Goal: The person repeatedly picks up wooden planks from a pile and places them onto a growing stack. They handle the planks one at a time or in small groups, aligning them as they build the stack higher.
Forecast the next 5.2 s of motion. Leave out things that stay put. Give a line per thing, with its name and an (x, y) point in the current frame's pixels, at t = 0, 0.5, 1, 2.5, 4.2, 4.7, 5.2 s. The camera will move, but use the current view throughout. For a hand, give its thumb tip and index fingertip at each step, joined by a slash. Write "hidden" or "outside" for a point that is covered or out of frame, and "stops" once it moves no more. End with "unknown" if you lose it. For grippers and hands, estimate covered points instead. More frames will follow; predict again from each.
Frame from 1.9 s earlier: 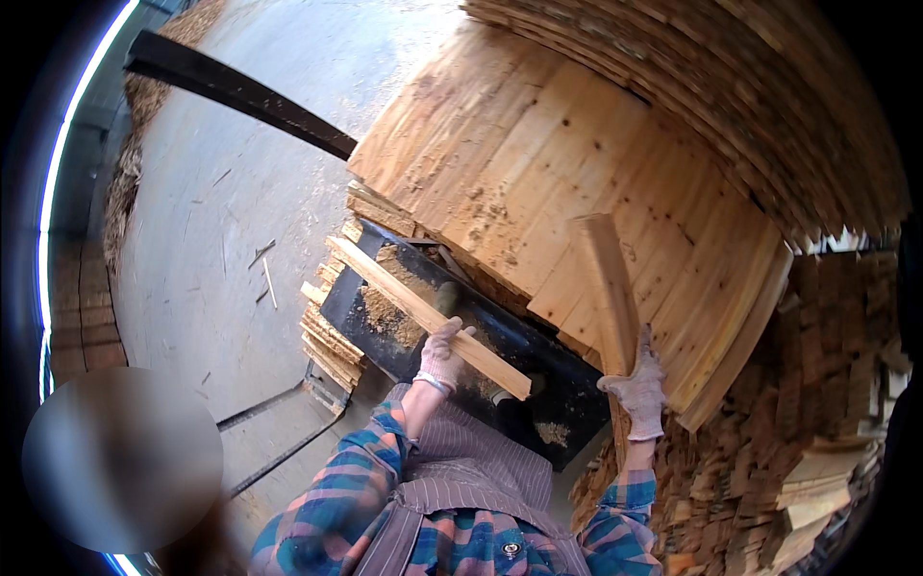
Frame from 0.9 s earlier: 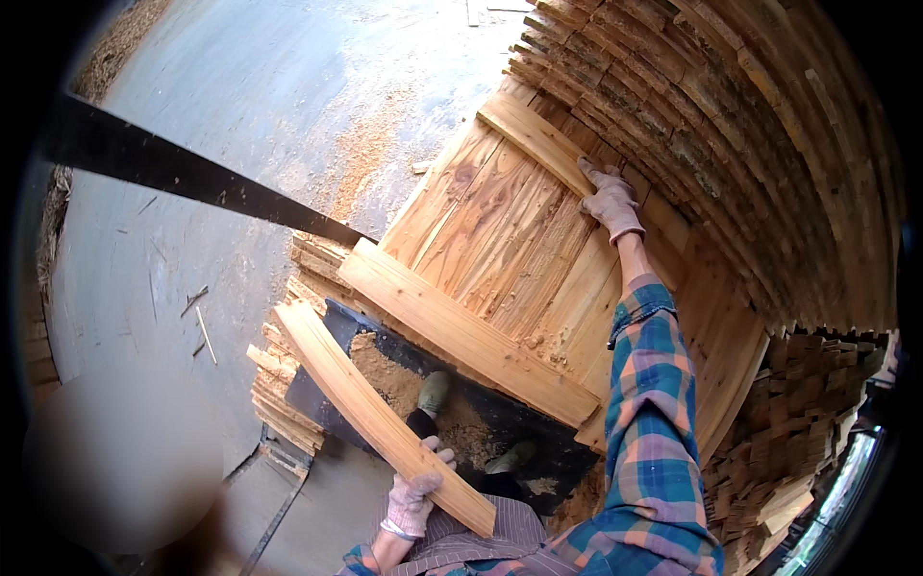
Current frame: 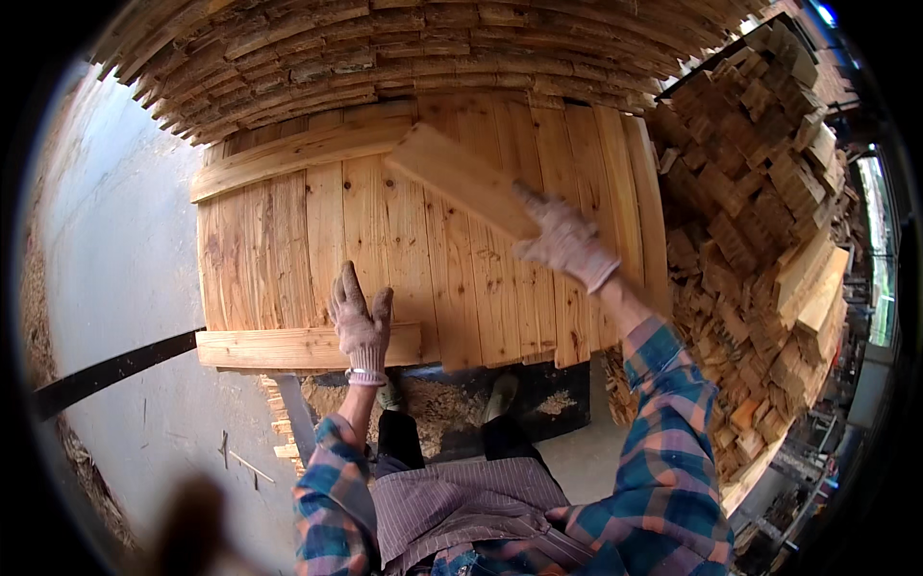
wooden plank: (490, 197) (544, 139) (548, 129) stops
wooden plank: hidden hidden hidden (825, 272) (550, 327) (546, 328) (584, 319)
wooden plank: hidden hidden hidden (804, 248) (329, 337) (264, 300) (249, 238)
left hand: (395, 298)/(355, 267) (401, 304)/(373, 276) (393, 292)/(366, 269) (771, 282)/(766, 240) (334, 383)/(342, 375) (271, 353)/(277, 342) (264, 297)/(224, 277)
right hand: (517, 253)/(514, 183) (541, 143)/(510, 126) (510, 265)/(514, 228) (754, 291)/(741, 289) (556, 330)/(525, 307) (569, 332)/(549, 298) (585, 317)/(578, 287)

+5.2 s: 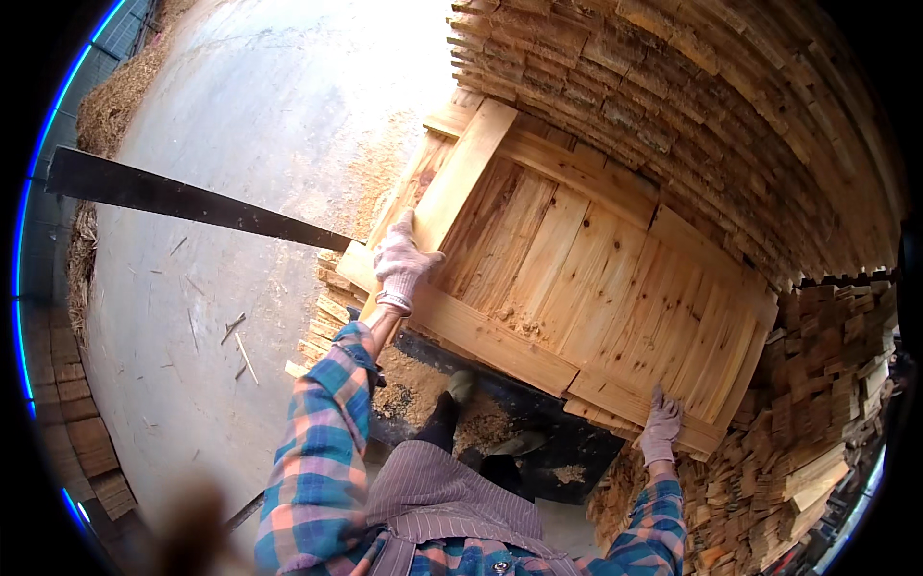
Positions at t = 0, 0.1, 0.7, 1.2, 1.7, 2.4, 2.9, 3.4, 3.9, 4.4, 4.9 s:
wooden plank: (646, 410) (628, 397) (627, 412) (638, 409) (634, 411) (668, 425) stops
wooden plank: (440, 202) (393, 211) (391, 201) (391, 205) (391, 183) hidden hidden hidden hidden (396, 203) (396, 203)
bundle of wooden planks: (810, 492) (810, 492) (810, 492) (810, 492) (810, 492) (810, 492) (810, 492) (813, 488) (812, 493) (772, 517) (719, 520)
left hand: (423, 261)/(389, 219) (404, 259)/(368, 221) (342, 248)/(317, 229) (347, 265)/(334, 247) (374, 268)/(347, 225) (522, 276)/(515, 231) (781, 484)/(807, 454) (802, 464)/(812, 446) (793, 492)/(794, 469) (759, 506)/(751, 495) (690, 521)/(706, 492)
right hand: (643, 409)/(651, 384) (639, 408)/(646, 383) (636, 419)/(649, 380) (634, 424)/(650, 382) (632, 420)/(648, 384) (620, 397)/(635, 369) (778, 511)/(789, 522) (779, 494)/(795, 496) (794, 509)/(798, 516) (748, 560)/(746, 545) (703, 552)/(700, 534)

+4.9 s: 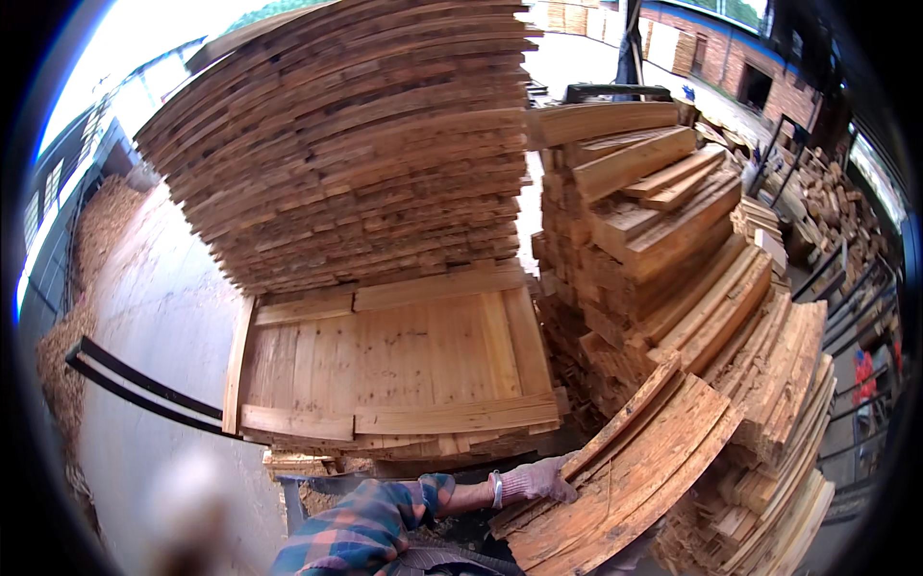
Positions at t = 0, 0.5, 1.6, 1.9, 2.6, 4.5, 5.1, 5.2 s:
bundle of wooden planks: (620, 475) (320, 388) (280, 366) (297, 363) (287, 371) (409, 353) (446, 342) (449, 342)
left hand: (575, 497)/(588, 458) (306, 425)/(314, 422) (280, 393)/(266, 372) (310, 384)/(299, 363) (245, 379)/(223, 367) (373, 372)/(371, 360) (422, 365)/(421, 364) (424, 366)/(422, 365)
right hand: (652, 521)/(646, 503) (391, 412)/(383, 395) (433, 338)/(449, 334) (330, 382)/(326, 356) (332, 374)/(356, 363) (418, 368)/(450, 333) (479, 360)/(502, 330) (472, 361)/(494, 331)

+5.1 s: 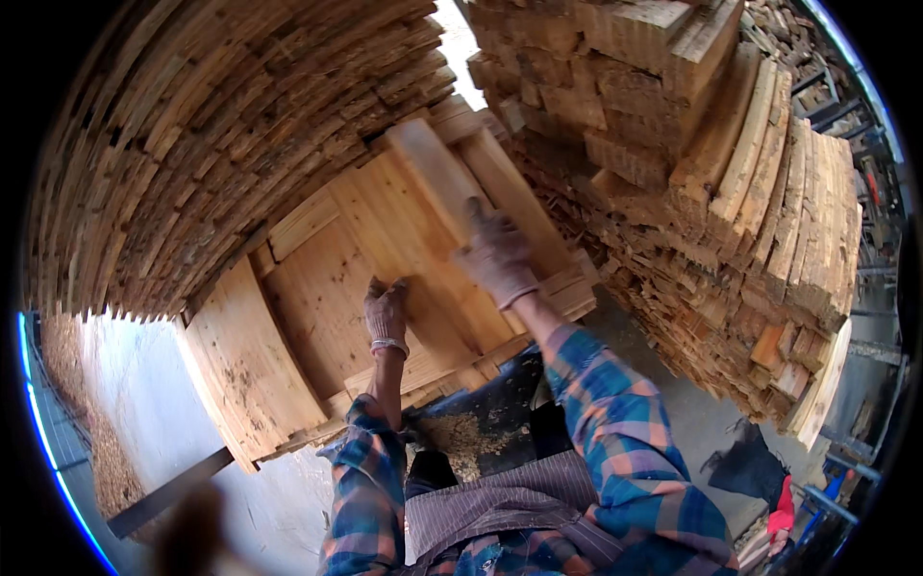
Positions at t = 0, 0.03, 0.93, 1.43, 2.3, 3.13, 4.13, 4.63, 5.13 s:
bundle of wooden planks: (418, 245) (420, 243) hidden hidden hidden (264, 357) stops
bundle of wooden planks: hidden hidden (846, 247) (855, 250) (859, 285) (353, 338) (413, 279) (518, 197) (483, 219)
left hand: (399, 284)/(397, 282) (401, 283)/(399, 283) (672, 278)/(655, 214) (842, 278)/(836, 239) (855, 327)/(839, 267) (373, 408)/(362, 368) (332, 358)/(313, 332) (298, 368)/(268, 364) (311, 354)/(282, 349)
right hand: (472, 253)/(488, 201) (463, 258)/(478, 206) (742, 374)/(781, 355) (828, 315)/(816, 313) (835, 347)/(809, 309) (404, 331)/(381, 323) (460, 266)/(453, 260) (537, 201)/(534, 192) (512, 225)/(503, 207)

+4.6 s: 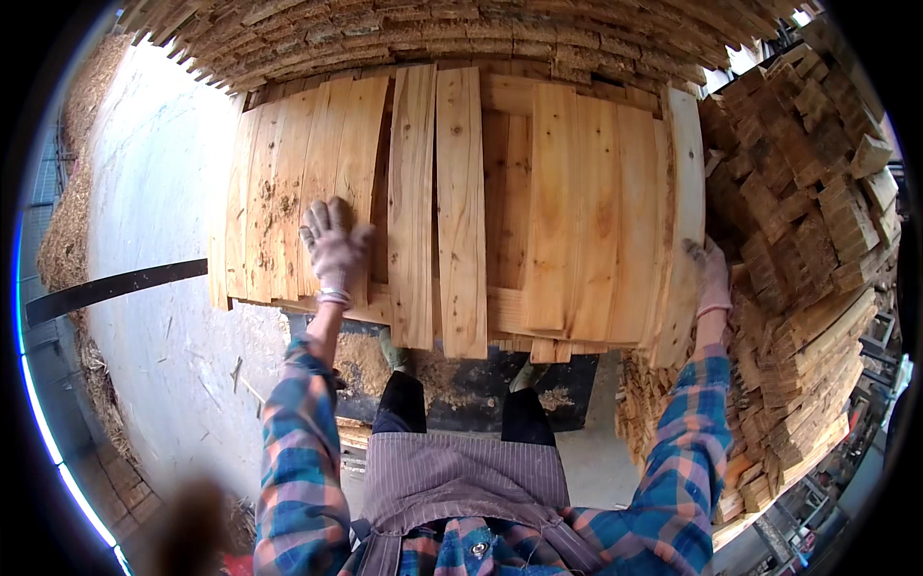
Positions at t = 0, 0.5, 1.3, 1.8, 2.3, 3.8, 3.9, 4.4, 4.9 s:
bundle of wooden planks: (678, 228) (646, 223) (670, 202) (677, 216) stops
wooden plank: hidden hidden hidden hidden hidden (816, 274) (781, 281) (430, 332) (412, 327)
wooden plank: hidden hidden hidden hidden hidden (848, 323) (809, 316) (605, 367) (649, 359)
left hand: (361, 222)/(330, 197) (385, 217)/(354, 191) (369, 217)/(344, 192) (376, 217)/(347, 192) (785, 231)/(791, 153) (663, 368)/(707, 312) (614, 386)/(644, 336) (460, 335)/(442, 299) (372, 298)/(380, 296)
right hand: (687, 242)/(684, 231) (660, 245)/(660, 224) (654, 247)/(697, 223) (679, 254)/(688, 237) (817, 350)/(834, 341) (783, 293)/(769, 258) (751, 281)/(734, 254) (573, 393)/(588, 367) (633, 376)/(648, 354)

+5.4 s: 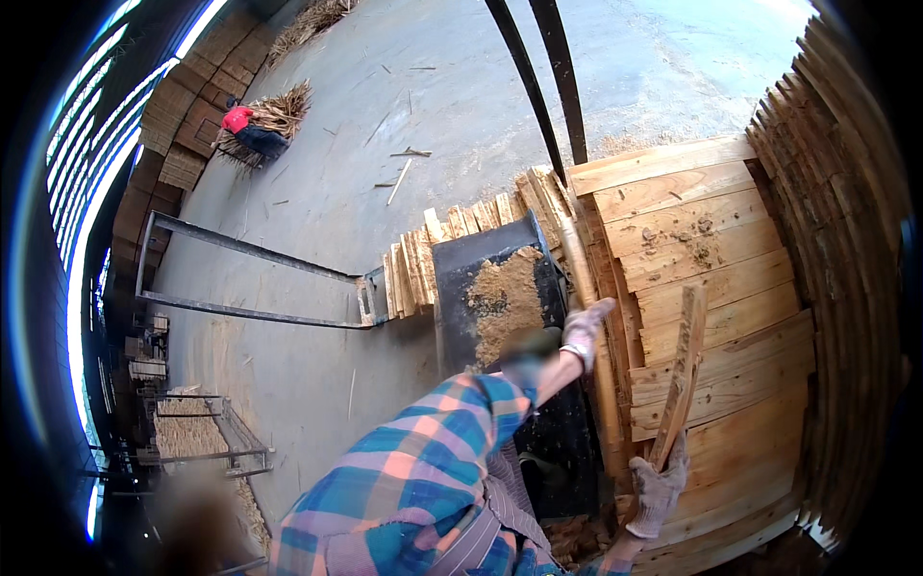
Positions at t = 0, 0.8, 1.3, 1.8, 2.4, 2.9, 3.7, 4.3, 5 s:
wooden plank: (594, 346) (558, 347) (746, 213) (772, 215) (784, 261) stops
wooden plank: (678, 396) (659, 252) (665, 245) (674, 260) (670, 285) stops
wooden plank: hidden hidden hidden hidden hidden hidden hidden (717, 400) (729, 312)
wooden plank: hidden hidden hidden hidden hidden hidden outside (773, 434) (777, 450)
left hand: (592, 314)/(599, 299) (558, 320)/(562, 324) (710, 287)/(709, 240) (694, 317)/(710, 288) (763, 403)/(794, 367) unknown
right hand: (633, 466)/(679, 435) (635, 278)/(672, 249) (728, 298)/(759, 264) (767, 268)/(779, 242) outside unknown

